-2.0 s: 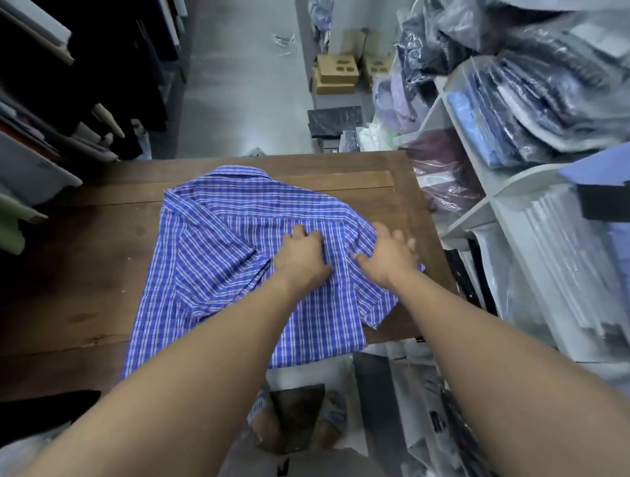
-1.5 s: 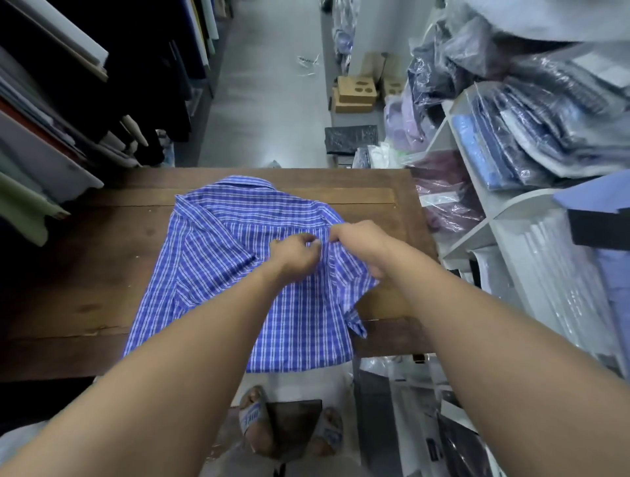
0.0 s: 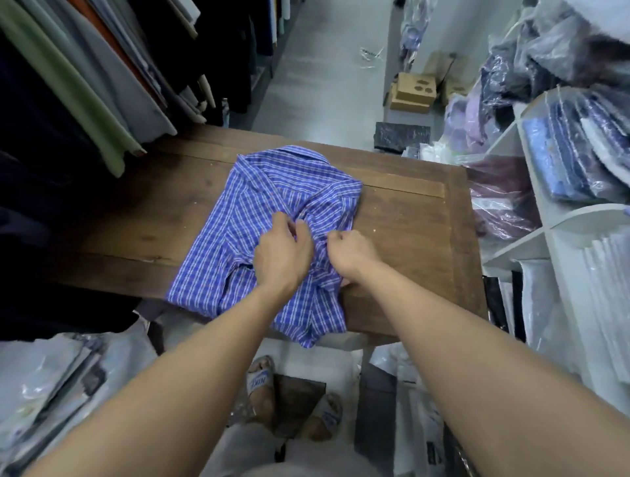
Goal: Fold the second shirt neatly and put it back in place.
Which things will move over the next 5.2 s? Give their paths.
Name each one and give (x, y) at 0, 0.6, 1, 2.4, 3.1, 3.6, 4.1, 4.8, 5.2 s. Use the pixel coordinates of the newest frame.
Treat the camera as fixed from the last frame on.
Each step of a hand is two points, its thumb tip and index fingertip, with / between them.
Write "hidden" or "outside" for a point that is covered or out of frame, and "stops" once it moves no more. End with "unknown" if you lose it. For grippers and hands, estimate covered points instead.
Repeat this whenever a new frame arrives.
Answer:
left hand: (298, 220)/(293, 234) (332, 305)/(313, 294) (306, 311)/(317, 301) (291, 304)/(288, 318) (288, 308)/(279, 333) (297, 245)/(294, 257) (291, 223)/(285, 226) (263, 237)/(242, 219) (294, 239)/(260, 211)
right hand: (331, 231)/(329, 254) (334, 257)/(329, 238) (342, 214)/(337, 183) (349, 186)/(351, 178) (339, 183)/(345, 172) (344, 190)/(342, 178) (349, 186)/(350, 183) (356, 184)/(347, 171) (354, 181)/(350, 166)

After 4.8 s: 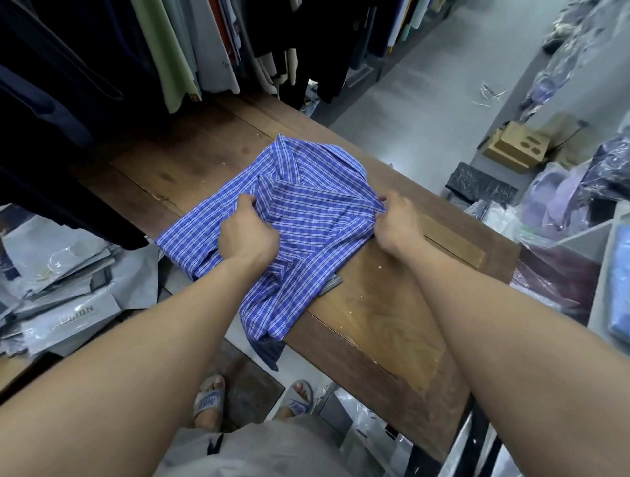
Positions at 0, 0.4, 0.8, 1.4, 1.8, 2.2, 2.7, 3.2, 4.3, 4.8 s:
blue plaid shirt: (281, 226) (281, 228) (278, 228) (277, 232) (269, 236) (260, 238) (255, 238) (251, 241) (260, 241) (267, 244)
left hand: (261, 222)/(250, 196) (290, 238)/(269, 196) (321, 276)/(308, 228) (283, 250)/(290, 226) (238, 286)/(227, 304) (251, 329)/(231, 321) (225, 316)/(231, 315) (244, 346)/(228, 347) (247, 301)/(239, 322) (257, 322)/(243, 340)
right hand: (383, 211)/(382, 194) (383, 208)/(387, 190) (390, 207)/(392, 190) (297, 249)/(307, 226) (286, 282)/(303, 227) (272, 303)/(290, 232) (262, 279)/(287, 238) (273, 281)/(278, 245) (290, 292)/(323, 242) (302, 300)/(335, 250)

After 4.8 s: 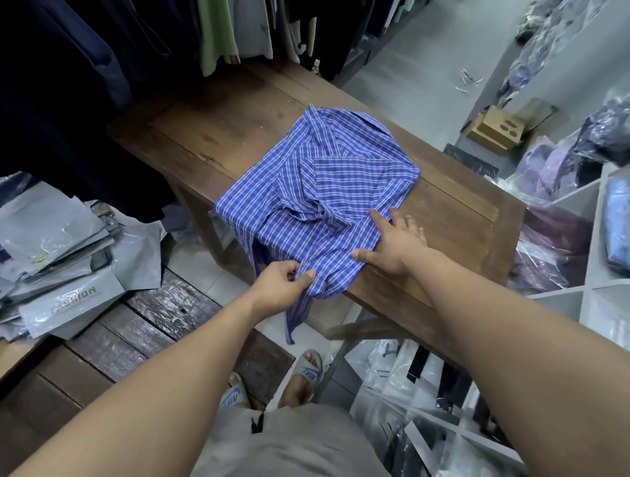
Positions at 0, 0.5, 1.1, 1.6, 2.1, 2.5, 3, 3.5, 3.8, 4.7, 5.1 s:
left hand: (314, 270)/(301, 287) (309, 255)/(290, 262) (299, 276)/(306, 239) (318, 305)/(307, 290) (291, 300)/(291, 295) (318, 301)/(321, 294) (309, 295)/(312, 292) (316, 297)/(312, 295) (308, 294)/(300, 283) (232, 243)/(227, 244) (248, 248)/(241, 235)
right hand: (350, 250)/(374, 206) (348, 228)/(376, 199) (344, 272)/(365, 203) (336, 275)/(351, 213) (337, 292)/(351, 233) (344, 292)/(357, 260) (330, 308)/(348, 297) (315, 306)/(326, 297) (324, 295)/(324, 295) (310, 306)/(309, 307) (303, 310)/(303, 312)

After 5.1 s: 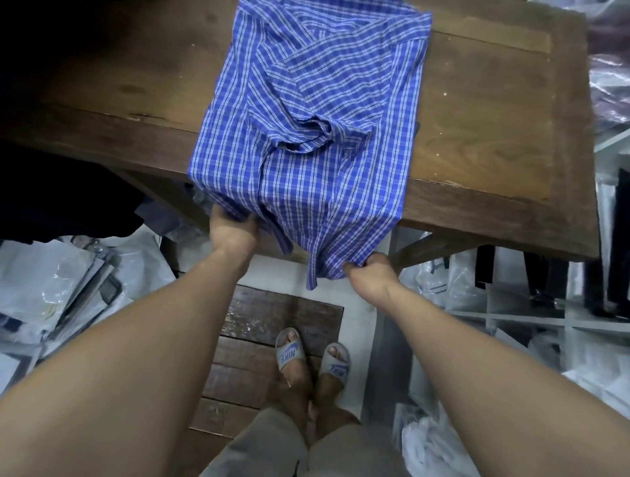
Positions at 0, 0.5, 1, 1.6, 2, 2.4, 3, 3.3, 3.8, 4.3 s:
blue plaid shirt: (310, 133) (309, 158) (306, 196) (302, 207) (294, 220) (282, 219) (299, 137) (301, 99) (312, 89) (318, 86)
left hand: (248, 217)/(234, 205) (265, 264)/(252, 256) (241, 309)/(242, 312) (255, 333)/(241, 318) (226, 346)/(203, 317) (189, 285)/(193, 283) (179, 19)/(178, 4) outside outside/(260, 14) (350, 13)/(357, 1)
right hand: (342, 260)/(343, 263) (325, 289)/(330, 284) (319, 324)/(322, 320) (293, 357)/(302, 347) (306, 372)/(338, 353) (370, 335)/(366, 329) (444, 85)/(451, 86) outside outside (400, 19)/(398, 1)

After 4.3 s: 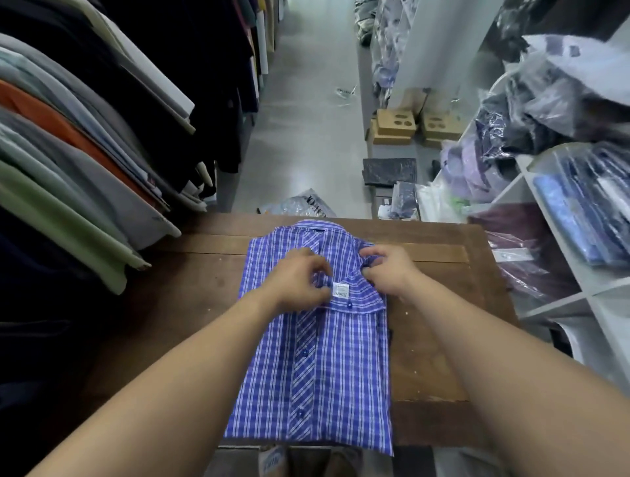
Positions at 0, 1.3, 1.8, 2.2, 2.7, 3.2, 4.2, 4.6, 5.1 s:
blue plaid shirt: (313, 334) (314, 334) (309, 334) (314, 335) (311, 332) (311, 332) (340, 340) (314, 327) (324, 376)
left hand: (329, 289)/(331, 275) (278, 265)/(264, 249) (258, 268)/(253, 269) (255, 261)/(253, 253) (256, 271)/(251, 278) (276, 274)/(245, 277) (284, 247)/(317, 267) (267, 260)/(290, 280) (268, 300)/(264, 314)
right hand: (363, 274)/(357, 256) (358, 262)/(378, 250) (351, 281)/(361, 278) (374, 278)/(368, 275) (380, 284)/(390, 278) (327, 307)/(341, 278) (305, 272)/(303, 277) (326, 267)/(306, 277) (378, 311)/(373, 318)

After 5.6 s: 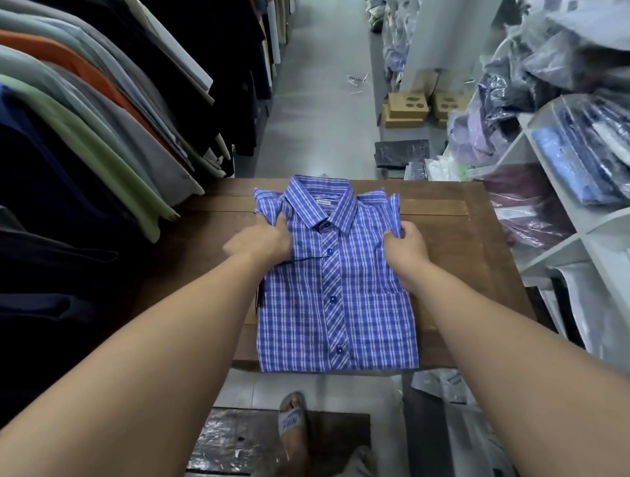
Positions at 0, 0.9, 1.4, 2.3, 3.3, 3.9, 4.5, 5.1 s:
blue plaid shirt: (333, 280) (335, 281) (335, 281) (335, 281) (338, 283) (339, 284) (340, 284) (335, 294)
left hand: (280, 212)/(253, 212) (312, 258)/(299, 256) (294, 249)/(284, 258) (293, 244)/(289, 255) (298, 300)/(288, 299) (328, 251)/(320, 250) (322, 251)/(261, 245) (331, 281)/(300, 259)
right hand: (389, 231)/(384, 229) (332, 254)/(331, 238) (321, 251)/(321, 251) (328, 253)/(329, 249) (380, 278)/(399, 273) (396, 281)/(404, 287) (397, 269)/(400, 275) (371, 286)/(377, 273)

